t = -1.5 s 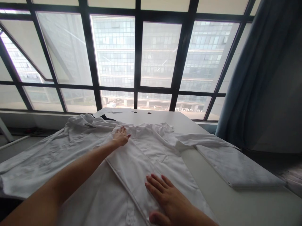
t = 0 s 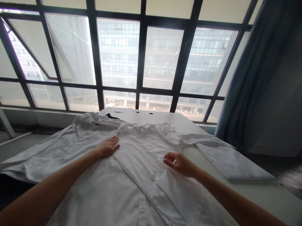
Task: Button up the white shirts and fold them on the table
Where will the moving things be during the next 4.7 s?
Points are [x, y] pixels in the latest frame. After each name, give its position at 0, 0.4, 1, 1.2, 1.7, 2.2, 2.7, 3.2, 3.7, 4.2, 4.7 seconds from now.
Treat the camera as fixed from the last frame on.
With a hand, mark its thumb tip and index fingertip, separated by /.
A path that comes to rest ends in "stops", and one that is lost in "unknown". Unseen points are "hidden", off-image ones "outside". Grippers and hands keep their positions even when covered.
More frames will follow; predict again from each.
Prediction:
white button-up shirt: [141, 175] [139, 172] [135, 168] [139, 170] [139, 181] [141, 183] [138, 188] [136, 193] [140, 188] [148, 196] [147, 174]
left hand: [119, 146]/[120, 140] [119, 145]/[120, 140] [119, 146]/[120, 140] [119, 143]/[120, 140] [131, 148]/[128, 141] unknown

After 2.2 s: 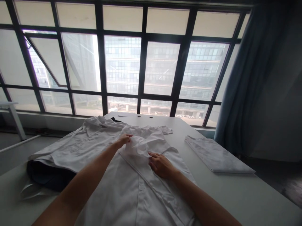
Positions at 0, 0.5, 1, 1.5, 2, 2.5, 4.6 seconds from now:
white button-up shirt: [141, 172] [138, 175] [137, 175] [140, 175] [146, 180] [146, 167] [151, 181]
right hand: [150, 164]/[148, 160] [150, 164]/[147, 158] [154, 164]/[151, 163] [157, 162]/[157, 154] [157, 164]/[157, 159] [162, 144]/[164, 140] [194, 173]/[190, 168]

